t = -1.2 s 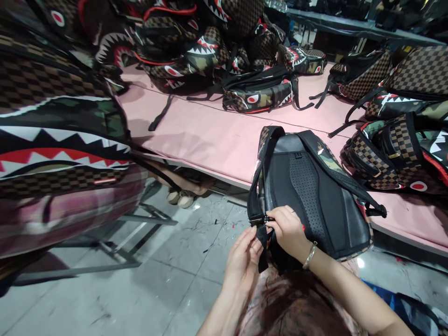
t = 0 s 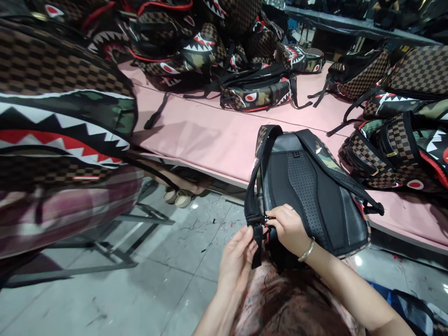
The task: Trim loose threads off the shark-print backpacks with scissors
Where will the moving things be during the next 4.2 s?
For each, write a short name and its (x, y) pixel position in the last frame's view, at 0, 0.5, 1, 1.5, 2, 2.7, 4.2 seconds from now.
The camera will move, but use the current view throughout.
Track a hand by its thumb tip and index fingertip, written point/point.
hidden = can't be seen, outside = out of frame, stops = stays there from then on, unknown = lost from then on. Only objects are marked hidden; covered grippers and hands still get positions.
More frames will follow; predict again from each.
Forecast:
small black thread snips with red tie: (265, 219) (271, 222) (265, 238) (281, 222) (276, 228) (280, 226) (274, 204)
left hand: (256, 229)/(254, 226) (260, 234)/(252, 229) (264, 233)/(251, 218) (261, 232)/(251, 218) (263, 232)/(253, 219) (265, 232)/(255, 221) unknown
right hand: (272, 217)/(265, 219) (264, 223)/(262, 223) (268, 228)/(261, 231) (284, 224)/(281, 222) (275, 231)/(277, 229) (275, 226)/(276, 229) (270, 207)/(274, 204)

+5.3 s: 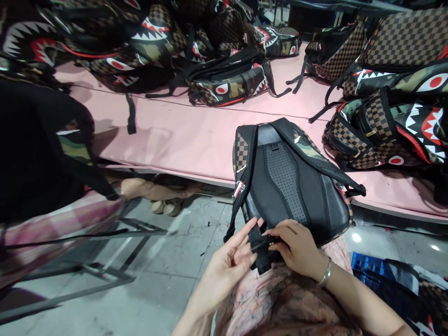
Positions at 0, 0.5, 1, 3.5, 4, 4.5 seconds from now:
small black thread snips with red tie: (270, 240) (287, 228) (272, 230) hidden hidden (275, 197)
left hand: (259, 251)/(256, 219) (256, 240)/(260, 236) (260, 241)/(262, 252) unknown
right hand: (272, 244)/(267, 238) (285, 234)/(283, 226) (278, 232)/(272, 228) unknown

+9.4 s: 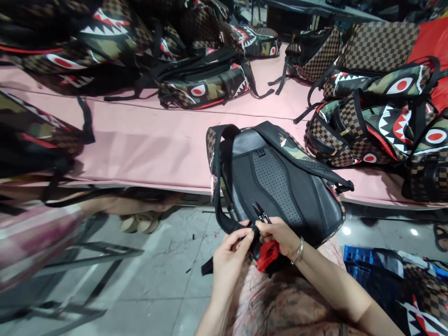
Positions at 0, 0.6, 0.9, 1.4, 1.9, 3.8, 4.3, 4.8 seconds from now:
shark-print backpack with black padded back: (277, 190) (276, 189) (276, 188) (276, 188) (277, 188) (267, 188) (266, 184) (255, 192)
small black thread snips with red tie: (262, 214) (262, 223) (268, 218) (266, 218) (274, 233) (352, 183) (366, 211) (342, 211)
right hand: (253, 222)/(267, 231) (257, 226)/(255, 230) (260, 223)/(260, 230) (261, 222)/(261, 226) (276, 240)/(274, 233) (345, 184)/(344, 179) (352, 235)/(351, 218) (282, 288)/(293, 266)

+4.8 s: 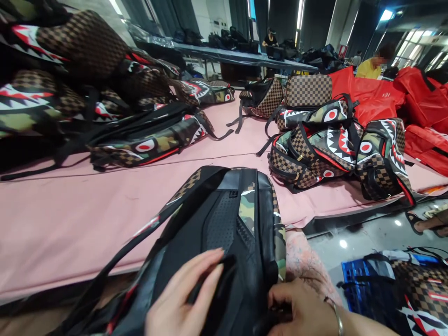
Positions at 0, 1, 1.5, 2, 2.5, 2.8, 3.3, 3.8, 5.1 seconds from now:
shark-print backpack with black padded back: (214, 250) (217, 259) (217, 260) (216, 261) (218, 261) (219, 260) (216, 261) (211, 267) (202, 273)
small black thread snips with red tie: (310, 237) (276, 249) (274, 247) (274, 244) (272, 249) (271, 248) (287, 307) (258, 314) (250, 288)
left hand: (226, 271)/(227, 257) (258, 252)/(258, 259) (255, 260)/(255, 255) (257, 263)/(260, 259) (258, 262)/(261, 259) (259, 262)/(261, 259) (251, 301)/(245, 275) (236, 322)/(236, 306) (215, 316)/(216, 324)
right hand: outside/(272, 325) (276, 252)/(278, 250) (268, 252)/(276, 255) (267, 250)/(273, 249) (274, 253)/(280, 252) (274, 250)/(278, 250) (279, 335)/(282, 312) (242, 335)/(249, 322) (256, 288)/(259, 289)

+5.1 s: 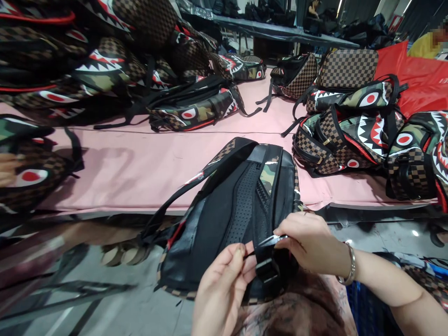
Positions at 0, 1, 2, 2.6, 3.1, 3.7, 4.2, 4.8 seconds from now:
small black thread snips with red tie: (273, 240) (283, 243) (253, 290) (277, 230) (273, 234) (277, 233) (274, 234) (270, 238)
left hand: (247, 250)/(244, 258) (272, 265)/(255, 237) (252, 237)/(240, 256) (251, 234)/(248, 241) (251, 235)/(249, 244) (252, 236)/(252, 245) (252, 237)/(252, 248) (254, 236)/(253, 249)
right hand: (278, 241)/(280, 243) (288, 245)/(286, 247) (262, 271)/(263, 276) (283, 233)/(279, 228) (279, 239)/(275, 234) (283, 235)/(278, 233) (280, 235)/(277, 235) (274, 243)/(272, 237)

